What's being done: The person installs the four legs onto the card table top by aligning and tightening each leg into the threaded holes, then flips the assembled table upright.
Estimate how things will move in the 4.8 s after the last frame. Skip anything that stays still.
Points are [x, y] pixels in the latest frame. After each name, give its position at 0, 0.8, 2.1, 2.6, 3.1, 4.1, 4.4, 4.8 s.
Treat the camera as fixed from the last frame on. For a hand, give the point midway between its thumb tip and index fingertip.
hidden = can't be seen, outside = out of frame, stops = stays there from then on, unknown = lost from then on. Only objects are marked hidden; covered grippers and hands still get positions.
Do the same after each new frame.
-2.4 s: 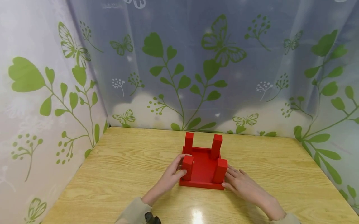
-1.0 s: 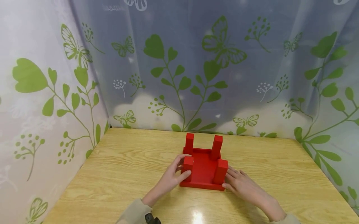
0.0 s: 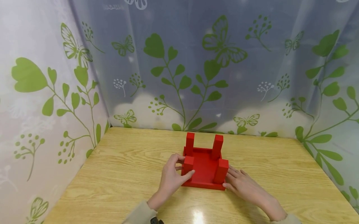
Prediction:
red table leg: [188, 167] [188, 168] [188, 168] [188, 168] [189, 168] [188, 162] [186, 155] [183, 149]
red miniature table: [204, 166] [204, 166] [204, 166] [203, 166] [205, 165] [205, 162] [204, 158] [203, 154]
left hand: [190, 163] [187, 152] [183, 158] [184, 160] [186, 159] [184, 153] [182, 149] [180, 146]
right hand: [219, 175] [220, 172] [221, 159] [220, 163] [222, 162] [224, 159] [223, 152] [222, 152]

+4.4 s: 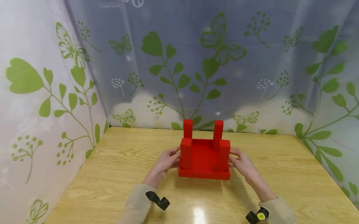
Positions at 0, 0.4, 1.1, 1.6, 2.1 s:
red table leg: [186, 154] [183, 148] [181, 134] [188, 122] hidden
red miniature table: [204, 157] [202, 152] [202, 147] [209, 142] [208, 146]
left hand: [182, 148] [180, 145] [180, 142] [183, 143] [183, 140]
right hand: [223, 151] [222, 151] [225, 148] [229, 143] [229, 140]

